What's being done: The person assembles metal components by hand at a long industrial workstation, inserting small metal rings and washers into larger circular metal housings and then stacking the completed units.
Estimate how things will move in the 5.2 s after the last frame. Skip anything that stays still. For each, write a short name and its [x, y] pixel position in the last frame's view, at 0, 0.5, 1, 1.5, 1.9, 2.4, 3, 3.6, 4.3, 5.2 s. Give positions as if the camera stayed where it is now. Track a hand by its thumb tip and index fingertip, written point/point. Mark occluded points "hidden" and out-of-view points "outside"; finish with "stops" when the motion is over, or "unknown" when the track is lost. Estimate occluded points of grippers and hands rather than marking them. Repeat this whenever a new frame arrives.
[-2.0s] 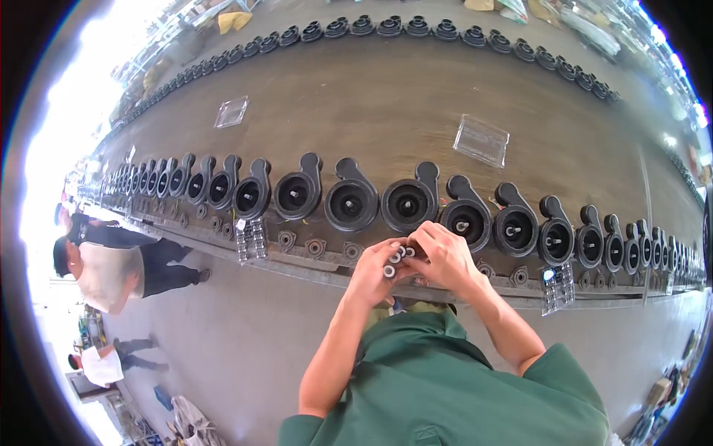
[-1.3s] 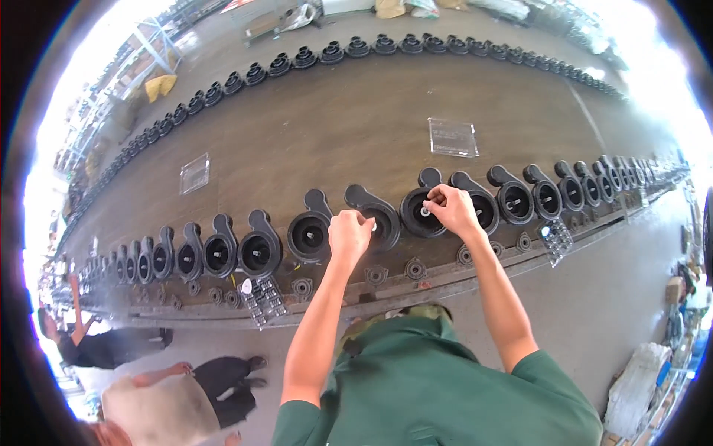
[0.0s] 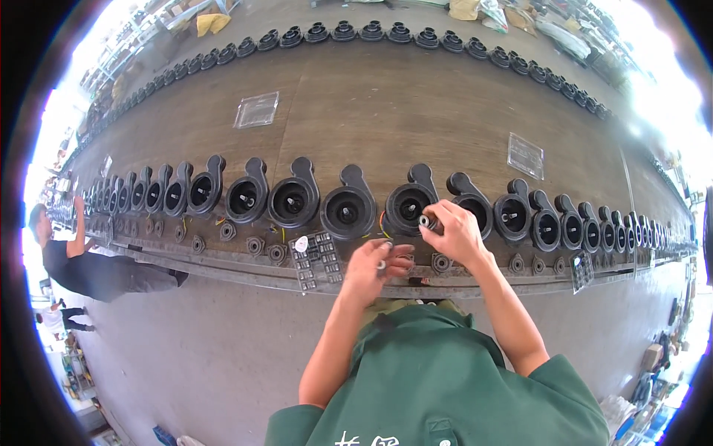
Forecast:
small metal seal ring: [426, 222] [409, 207] [410, 209] [410, 209] [410, 209] [410, 209] [410, 209] [410, 209] [410, 209] hidden
small metal seal ring: hidden hidden [367, 249] [363, 260] [367, 257] [388, 220] [380, 219] [397, 212] [397, 212] hidden
handful of metal seal rings: [381, 265] [343, 210] [358, 268] [321, 271] [292, 262] [285, 241] [287, 205] [303, 199] [350, 272] [587, 327]
left hand: [385, 242]/[392, 241] [345, 203]/[344, 215] [373, 240]/[376, 256] [322, 244]/[329, 259] [288, 243]/[303, 243] [284, 236]/[290, 222] [287, 202]/[295, 194] [304, 195]/[312, 193] [339, 229]/[375, 244] [589, 325]/[586, 324]
right hand: [424, 229]/[427, 216] [416, 211]/[418, 201] [389, 259]/[382, 239] [341, 255]/[334, 247] [334, 238]/[328, 235] [354, 210]/[355, 211] [353, 208]/[362, 206] [359, 236]/[364, 232] [373, 295]/[381, 282] [590, 328]/[587, 325]

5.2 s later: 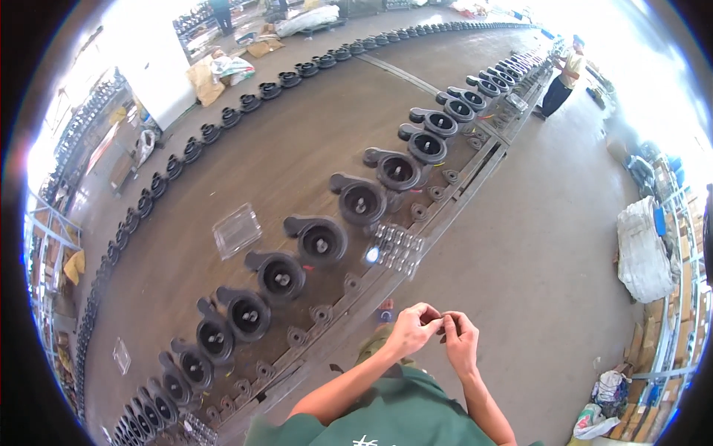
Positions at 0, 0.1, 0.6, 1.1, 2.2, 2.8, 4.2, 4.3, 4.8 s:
handful of metal seal rings: [441, 320] [461, 286] [386, 186] hidden hidden hidden hidden hidden hidden
left hand: [441, 317]/[439, 316] [456, 283]/[454, 283] [383, 184]/[382, 188] [388, 173]/[381, 178] [521, 119]/[512, 115] [518, 117]/[510, 113] [531, 104]/[522, 95] stops
right hand: [447, 317]/[443, 316] [461, 291]/[460, 286] [500, 229]/[498, 226] [530, 169]/[528, 165] [514, 113]/[514, 118] [526, 112]/[525, 117] [524, 104]/[520, 106] [524, 104]/[519, 106] [528, 102]/[526, 105]

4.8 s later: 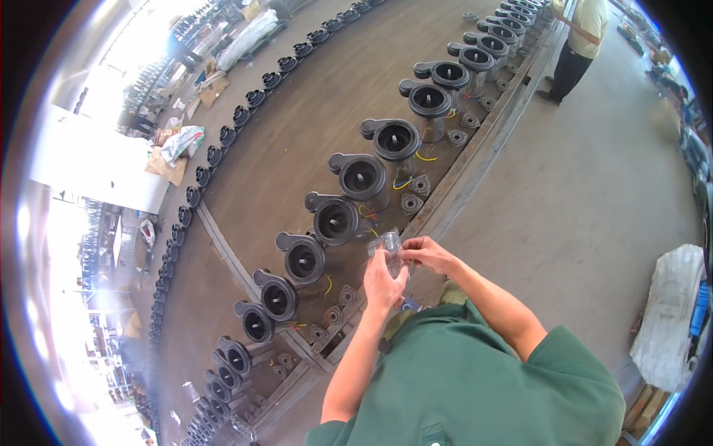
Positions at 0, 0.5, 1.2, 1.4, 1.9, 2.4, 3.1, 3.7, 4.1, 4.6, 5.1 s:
clear plastic tray lid: [388, 250] [391, 252] [404, 257] [405, 257] [404, 258] [407, 248] [395, 237] [354, 280] [273, 233] [283, 230] [283, 230]
plastic tray of metal rings: [388, 252] [393, 253] [401, 260] [402, 259] [400, 260] [404, 249] [392, 241] [390, 244] [395, 243] [396, 238] [399, 238]
left hand: [407, 268]/[389, 252] [412, 265]/[406, 259] [434, 263]/[429, 253] [434, 261]/[430, 253] [433, 261]/[430, 254] [438, 259]/[436, 244] [407, 250]/[403, 246] [336, 309]/[341, 309] [247, 277]/[256, 274] [406, 252]/[412, 255] [405, 250]/[411, 251]
right hand: [401, 254]/[399, 258] [413, 259]/[411, 258] [435, 257]/[436, 256] [435, 259]/[438, 256] [436, 276]/[421, 266] [418, 266]/[397, 252] [401, 257]/[385, 243] [400, 253]/[385, 234] [418, 252]/[419, 237] [423, 248]/[425, 238] [424, 248]/[427, 239]

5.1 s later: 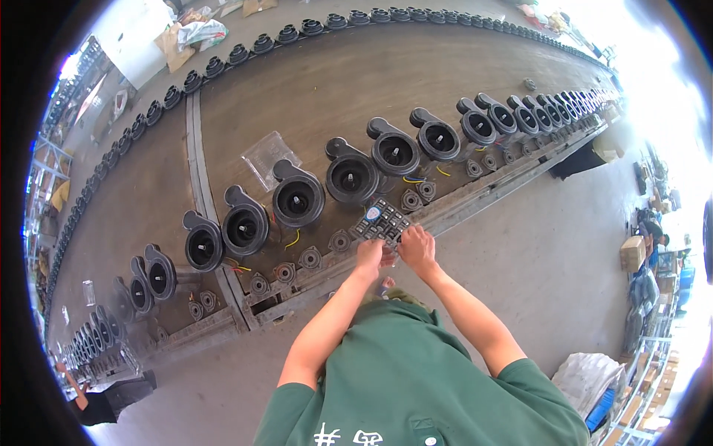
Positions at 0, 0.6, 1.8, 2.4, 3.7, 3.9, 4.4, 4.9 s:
handful of metal seal rings: hidden hidden [373, 261] [355, 250] [269, 279] [245, 272] [213, 277] [200, 277]
small metal seal ring: hidden hidden hidden hidden [272, 272] [256, 229] [249, 229] [241, 229]
left hand: [382, 240]/[386, 243] [387, 245]/[391, 251] [370, 247]/[377, 254] [348, 242]/[362, 244] [259, 264]/[274, 262] [234, 265]/[245, 263] [201, 267]/[216, 264] [192, 273]/[199, 268]
right hand: [399, 246]/[406, 239] [401, 248]/[409, 238] [393, 240]/[401, 228] [358, 260]/[360, 248] [271, 270]/[267, 258] [253, 230]/[257, 226] [219, 257]/[226, 246] [203, 260]/[207, 255]

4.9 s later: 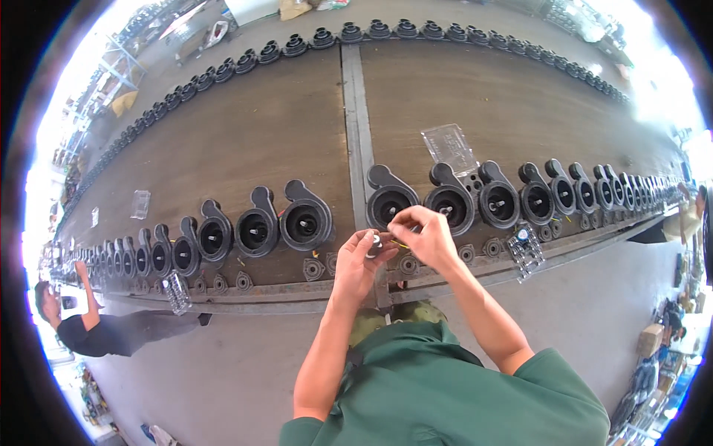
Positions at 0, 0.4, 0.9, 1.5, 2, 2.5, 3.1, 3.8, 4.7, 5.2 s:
handful of metal seal rings: [375, 242] [348, 253] [302, 271] [270, 271] [272, 285] [258, 285] [240, 277] [230, 291] [206, 294] [206, 305]
small metal seal ring: hidden hidden [307, 268] [318, 223] [307, 224] stops
small metal seal ring: hidden hidden hidden hidden hidden [263, 272] [255, 233] stops
left hand: [368, 234]/[377, 232] [337, 241]/[355, 238] [304, 265]/[314, 255] [271, 259]/[283, 258] [274, 274]/[283, 270] [261, 273]/[272, 273] [240, 271]/[244, 270] [228, 277]/[237, 274] [203, 285]/[210, 278] [202, 294]/[210, 288]
right hand: [393, 226]/[395, 221] [393, 204]/[396, 200] [308, 276]/[306, 257] [315, 231]/[323, 217] [310, 228]/[315, 214] [265, 272]/[265, 264] [259, 239]/[268, 232] [224, 238]/[230, 231] [193, 267]/[192, 256] [191, 258]/[189, 247]

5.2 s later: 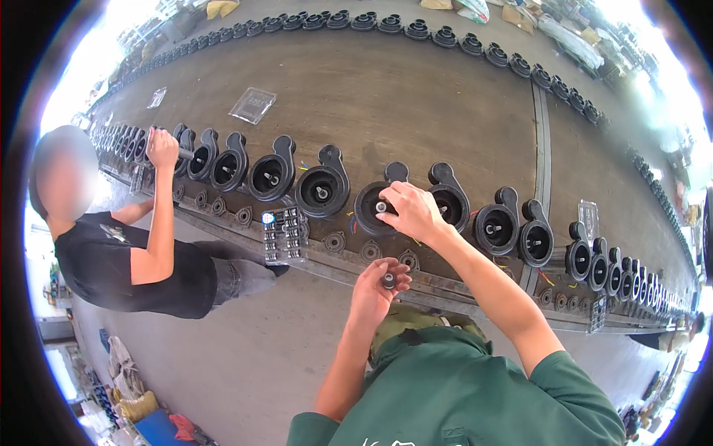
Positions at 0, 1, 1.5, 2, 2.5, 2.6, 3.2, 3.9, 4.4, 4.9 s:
handful of metal seal rings: [388, 281] [584, 363] [607, 331] [621, 282] [632, 283] [632, 283] hidden hidden hidden hidden
left hand: [381, 265]/[394, 261] [578, 357]/[585, 348] [608, 330]/[609, 322] [618, 278]/[615, 277] [616, 291]/[613, 292] [618, 300]/[615, 300] [624, 281]/[621, 276] [643, 305]/[641, 305] [642, 359]/[643, 355] [646, 349]/[645, 344]
right hand: [382, 214]/[385, 199] [583, 367]/[590, 360] [613, 329]/[612, 325] [630, 282]/[628, 280] [637, 283]/[635, 282] [636, 284]/[635, 282] [636, 320]/[636, 319] [572, 398]/[569, 401] [619, 357]/[616, 357] [604, 383]/[600, 385]

